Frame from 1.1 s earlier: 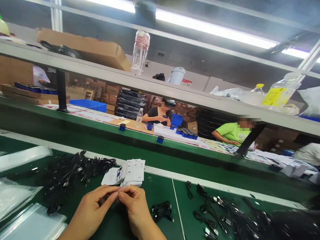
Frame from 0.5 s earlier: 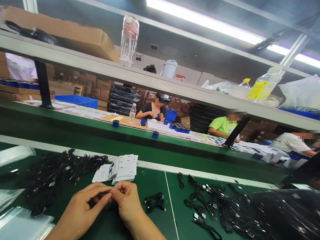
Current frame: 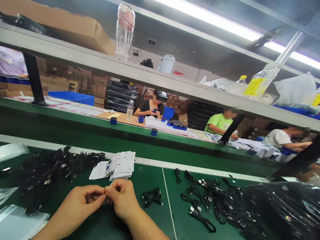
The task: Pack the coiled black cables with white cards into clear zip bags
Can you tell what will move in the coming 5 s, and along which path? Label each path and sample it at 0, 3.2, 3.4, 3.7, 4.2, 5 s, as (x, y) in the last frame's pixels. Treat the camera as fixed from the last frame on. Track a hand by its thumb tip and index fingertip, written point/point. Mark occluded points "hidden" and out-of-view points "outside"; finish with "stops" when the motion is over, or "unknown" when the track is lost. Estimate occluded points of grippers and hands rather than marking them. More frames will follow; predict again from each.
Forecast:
clear zip bag: (106, 199) (83, 220) (83, 227) (84, 225) (107, 200) (113, 193)
right hand: (99, 187)/(109, 196) (78, 232)/(80, 209) (76, 238)/(76, 207) (82, 233)/(81, 215) (98, 205)/(101, 204) (101, 197)/(107, 195)

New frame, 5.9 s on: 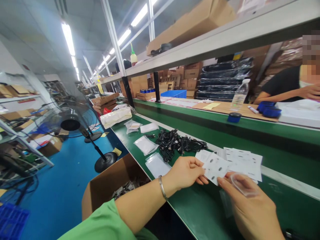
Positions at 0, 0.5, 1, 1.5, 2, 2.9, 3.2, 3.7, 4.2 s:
clear zip bag: (237, 191) (223, 189) (220, 190) (218, 190) (216, 188) (219, 189) (219, 193) (216, 193) hidden
white printed card: (215, 168) (204, 170) (217, 184) (218, 187) (218, 189) (221, 193) (219, 196) (215, 194) hidden
coiled black cable: hidden hidden hidden hidden hidden (210, 180) (217, 186) (215, 186) (220, 184)
left hand: (207, 172)/(205, 168) (203, 159)/(198, 162) (213, 175)/(210, 179) (217, 183)/(212, 188) (194, 153)/(187, 153) (207, 183)/(208, 183) (213, 186)/(213, 186) (217, 186)/(219, 186) (236, 197)/(225, 198)
right hand: (219, 175)/(226, 177) (208, 185)/(210, 181) (210, 187)/(208, 177) (209, 188)/(206, 177) (202, 184)/(207, 182) (206, 182)/(208, 180) (206, 184)/(206, 182) (202, 185)/(201, 177) (212, 189)/(209, 183)

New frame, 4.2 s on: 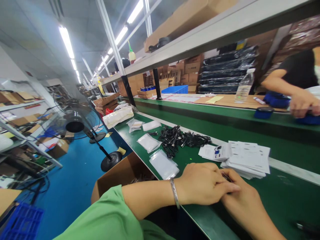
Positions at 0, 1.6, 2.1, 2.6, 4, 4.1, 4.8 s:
clear zip bag: hidden (218, 203) (138, 184) hidden hidden hidden hidden
white printed card: hidden (222, 203) (139, 185) hidden hidden hidden hidden
coiled black cable: (226, 178) (214, 204) (136, 183) hidden hidden hidden hidden
clear zip bag: hidden hidden (164, 165) (167, 165) (204, 177) (206, 180) (209, 179)
left hand: (243, 190)/(232, 192) (214, 188)/(207, 185) (151, 172)/(145, 173) (170, 171)/(168, 175) (212, 193)/(209, 184) (212, 193)/(209, 187) (205, 183)/(203, 175)

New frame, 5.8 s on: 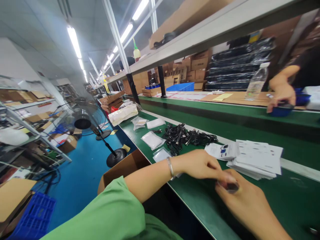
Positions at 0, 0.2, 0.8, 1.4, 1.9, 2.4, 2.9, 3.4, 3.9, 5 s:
clear zip bag: (230, 185) (225, 183) (223, 183) (238, 184) (226, 182) (222, 187) (222, 189) (219, 187) (219, 186) (219, 176)
white printed card: hidden hidden (227, 152) (224, 157) (207, 158) (213, 175) (211, 176) (209, 175) (209, 176) (210, 172)
left hand: (239, 185)/(218, 180) (240, 164)/(229, 149) (230, 161)/(225, 150) (223, 161)/(212, 156) (208, 154)/(202, 156) (206, 166)/(206, 165) (209, 172)/(205, 170) (209, 171)/(205, 173) (214, 180)/(208, 175) (213, 175)/(204, 177)
right hand: (216, 183)/(218, 183) (216, 183)/(216, 182) (214, 183)/(214, 183) (220, 172)/(219, 166) (214, 181)/(212, 174) (216, 189)/(208, 176) (214, 190)/(205, 173) (213, 188)/(204, 171) (213, 189)/(208, 162) (218, 178)/(223, 185)

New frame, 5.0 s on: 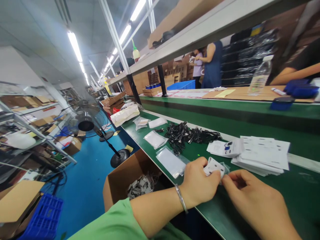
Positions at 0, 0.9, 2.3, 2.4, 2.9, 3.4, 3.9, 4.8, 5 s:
clear zip bag: (223, 173) (222, 176) (217, 178) (214, 175) (224, 182) (233, 177) (231, 177) (240, 180) (253, 181)
white printed card: (214, 169) (217, 172) (215, 177) (214, 175) (224, 182) (234, 178) (232, 178) hidden hidden
coiled black cable: hidden hidden hidden hidden hidden hidden (213, 163) (238, 176) (247, 181)
left hand: (218, 172)/(208, 175) (218, 172)/(207, 176) (216, 172)/(210, 182) (214, 172)/(209, 176) (222, 179)/(214, 175) (194, 142)/(190, 142) (213, 167)/(213, 162) (245, 177)/(243, 188) (276, 193)/(266, 195)
right hand: (223, 175)/(228, 182) (221, 175)/(222, 184) (215, 175)/(225, 191) (216, 174)/(221, 171) (218, 183)/(217, 175) (220, 177)/(221, 175) (218, 177)/(221, 175) (229, 176)/(234, 177) (233, 172)/(244, 174)

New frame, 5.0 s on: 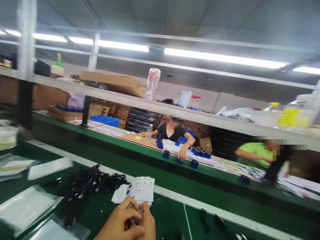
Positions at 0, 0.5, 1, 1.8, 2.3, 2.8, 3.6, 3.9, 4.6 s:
clear zip bag: (137, 217) (131, 226) (130, 223) (128, 224) (128, 223) outside hidden hidden hidden
white printed card: hidden (132, 227) (131, 225) (130, 224) (129, 224) outside hidden hidden hidden
coiled black cable: (133, 220) (129, 230) (129, 227) (127, 227) (127, 227) outside hidden hidden hidden
clear zip bag: (58, 231) hidden hidden hidden hidden hidden (60, 237) (71, 232) outside
left hand: (145, 222)/(142, 227) (135, 206)/(131, 212) (133, 200)/(128, 205) (128, 202)/(121, 211) (132, 205)/(124, 205) (91, 238)/outside outside/(78, 233) (77, 233)/outside outside/(112, 235)
right hand: (127, 214)/(133, 212) (134, 201)/(136, 210) (133, 201)/(134, 210) (135, 199)/(134, 206) (132, 199)/(133, 210) (120, 216)/(119, 228) unknown

